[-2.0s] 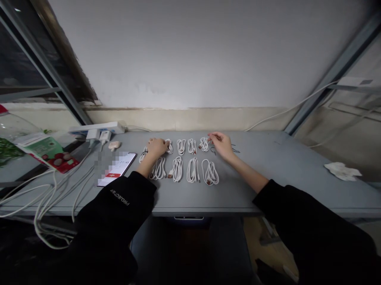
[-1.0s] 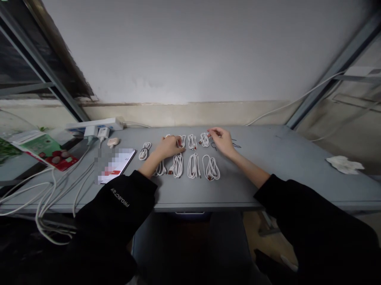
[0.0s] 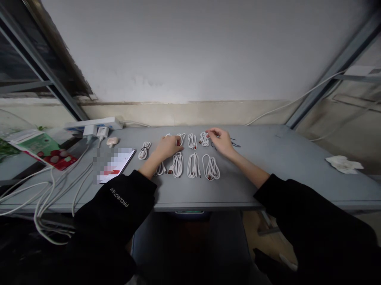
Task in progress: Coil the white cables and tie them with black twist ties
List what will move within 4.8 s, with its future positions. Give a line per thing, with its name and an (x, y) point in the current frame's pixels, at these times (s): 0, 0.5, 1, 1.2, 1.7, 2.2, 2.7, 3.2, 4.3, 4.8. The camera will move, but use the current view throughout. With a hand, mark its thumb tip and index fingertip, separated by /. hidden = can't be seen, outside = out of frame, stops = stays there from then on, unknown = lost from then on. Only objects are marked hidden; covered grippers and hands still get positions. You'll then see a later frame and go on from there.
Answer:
coiled white cable: (181, 140) (181, 138) (201, 130) (204, 130) (190, 137) (178, 134) (179, 135) (184, 135) (195, 136) (195, 136)
black twist tie: hidden hidden hidden hidden hidden hidden hidden (215, 137) (196, 139) (193, 140)
left hand: (181, 147)/(179, 147) (180, 144)/(180, 145) (195, 140)/(193, 142) (200, 145)/(197, 142) (200, 133)/(203, 140) (185, 124)/(185, 135) (186, 134)/(188, 134) (190, 133)/(190, 134) (195, 127)/(196, 146) (192, 128)/(191, 146)
right hand: (207, 131)/(205, 133) (208, 131)/(205, 133) (199, 133)/(198, 131) (197, 134)/(195, 136) (190, 146)/(194, 153) (214, 132)/(211, 130) (215, 143)/(216, 142) (214, 138)/(217, 140) (196, 138)/(202, 138) (194, 142)/(196, 141)

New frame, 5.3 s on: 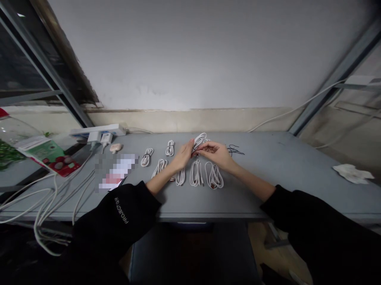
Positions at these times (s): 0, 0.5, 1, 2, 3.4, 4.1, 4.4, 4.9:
black twist tie: (196, 147) (195, 142) (194, 139) (200, 150) (197, 145) (200, 147) stops
left hand: (195, 137)/(193, 153) (198, 137)/(196, 154) (198, 141)/(196, 151) (201, 152)/(196, 133) (201, 142)/(196, 145) (203, 148)/(199, 145) stops
right hand: (196, 151)/(197, 150) (199, 145)/(198, 150) (199, 145)/(203, 145) (199, 145)/(200, 147) (197, 146)/(195, 146) (199, 145)/(196, 146) stops

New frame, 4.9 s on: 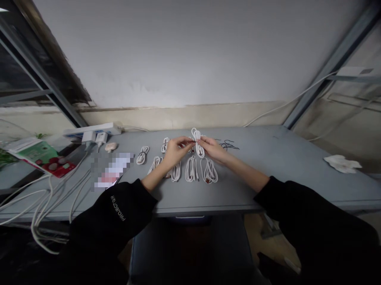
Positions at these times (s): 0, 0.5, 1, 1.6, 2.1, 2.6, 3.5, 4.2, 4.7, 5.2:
coiled white cable: (198, 142) (198, 142) (196, 142) (199, 141) (196, 142) (196, 142) (196, 141) (197, 138) (180, 140) (179, 146)
left hand: (195, 143)/(195, 143) (193, 142)/(195, 143) (193, 145)/(193, 147) (190, 142)/(190, 143) (189, 140)/(189, 147) (191, 141)/(189, 146) (191, 142)/(192, 141) (196, 146)/(194, 143) (180, 141)/(179, 143) (178, 146)/(177, 148)
right hand: (194, 139)/(193, 143) (193, 140)/(194, 144) (192, 141)/(194, 144) (195, 140)/(196, 141) (194, 141)/(194, 142) (194, 141)/(194, 142) (194, 142)/(194, 142) (196, 137)/(193, 137) (203, 136)/(200, 135) (201, 139)/(197, 140)

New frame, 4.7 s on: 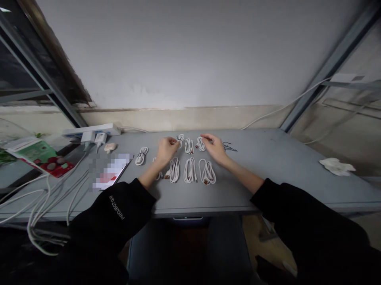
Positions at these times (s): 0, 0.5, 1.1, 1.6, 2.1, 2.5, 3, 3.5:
coiled white cable: (189, 146) (189, 146) (189, 146) (189, 146) (190, 146) (189, 147) (190, 133) (206, 133)
left hand: (180, 143)/(179, 145) (177, 148)/(176, 149) (184, 151)/(180, 150) (189, 151)/(187, 149) (187, 153)/(189, 153) (187, 151)/(191, 152) (188, 142)/(192, 142) (193, 146)/(195, 146)
right hand: (202, 138)/(199, 137) (200, 141)/(196, 141) (198, 144)/(194, 146) (198, 148)/(193, 148) (196, 152)/(193, 153) (192, 154)/(192, 156) (193, 144)/(192, 142) (195, 138)/(196, 138)

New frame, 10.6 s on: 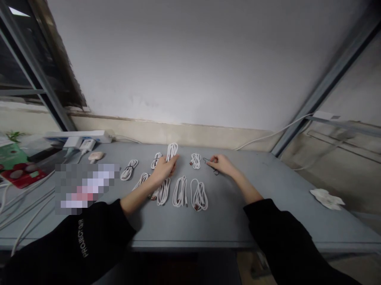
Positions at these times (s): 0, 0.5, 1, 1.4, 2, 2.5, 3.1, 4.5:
coiled white cable: (171, 154) (172, 155) (174, 155) (182, 158) (185, 168) (190, 168) (189, 166) (185, 160)
black twist tie: (207, 160) (208, 161) (209, 148) (191, 156) (182, 164) (186, 161) (187, 165) (183, 160)
left hand: (180, 154)/(173, 164) (182, 153)/(172, 164) (183, 158)/(178, 166) (189, 164)/(189, 163) (190, 169)/(187, 172) (191, 170)/(189, 178) (190, 158)/(183, 172) (184, 164)/(185, 163)
right hand: (207, 162)/(210, 163) (212, 164)/(212, 167) (209, 149)/(208, 150) (194, 158)/(190, 154) (187, 163)/(186, 165) (189, 163)/(185, 163) (183, 171)/(184, 156) (183, 164)/(185, 162)

